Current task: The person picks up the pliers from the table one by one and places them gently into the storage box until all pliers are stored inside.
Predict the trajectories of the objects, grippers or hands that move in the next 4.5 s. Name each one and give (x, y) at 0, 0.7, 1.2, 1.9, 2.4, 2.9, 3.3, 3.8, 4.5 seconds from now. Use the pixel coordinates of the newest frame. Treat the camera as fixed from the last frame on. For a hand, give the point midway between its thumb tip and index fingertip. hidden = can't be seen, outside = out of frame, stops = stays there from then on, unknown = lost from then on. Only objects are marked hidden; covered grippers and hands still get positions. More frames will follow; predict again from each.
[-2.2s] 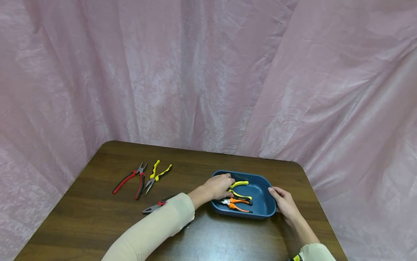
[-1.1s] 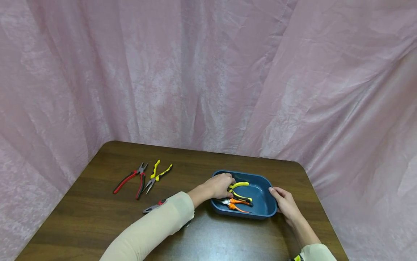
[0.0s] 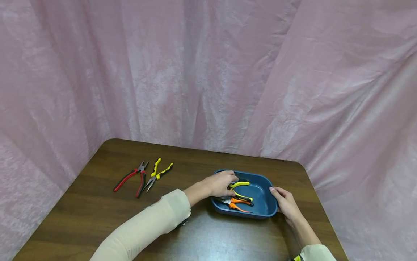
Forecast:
left hand: (235, 187) (237, 188) (236, 187) (229, 183) (223, 179) (218, 178) (216, 178) (214, 177) (205, 173)

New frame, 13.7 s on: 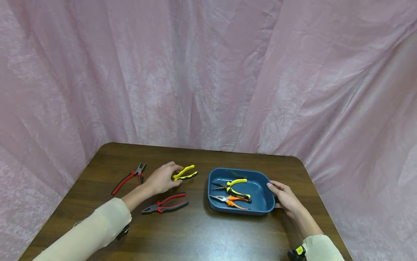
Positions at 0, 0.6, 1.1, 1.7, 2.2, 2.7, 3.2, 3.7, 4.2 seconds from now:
bright yellow and black needle-nose pliers: (179, 176) (184, 178) (188, 178) (194, 178) (199, 177) (204, 177) (213, 176) (221, 174) (227, 173)
left hand: (181, 175) (187, 177) (191, 178) (197, 177) (202, 176) (207, 177) (215, 176) (223, 174) (229, 173)

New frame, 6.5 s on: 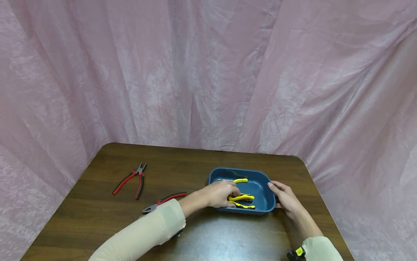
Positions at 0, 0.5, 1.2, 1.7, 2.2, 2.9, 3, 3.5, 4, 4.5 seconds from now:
left hand: (236, 202) (235, 202) (236, 202) (236, 202) (232, 199) (222, 190) (221, 189) (215, 186) (207, 184) (201, 186)

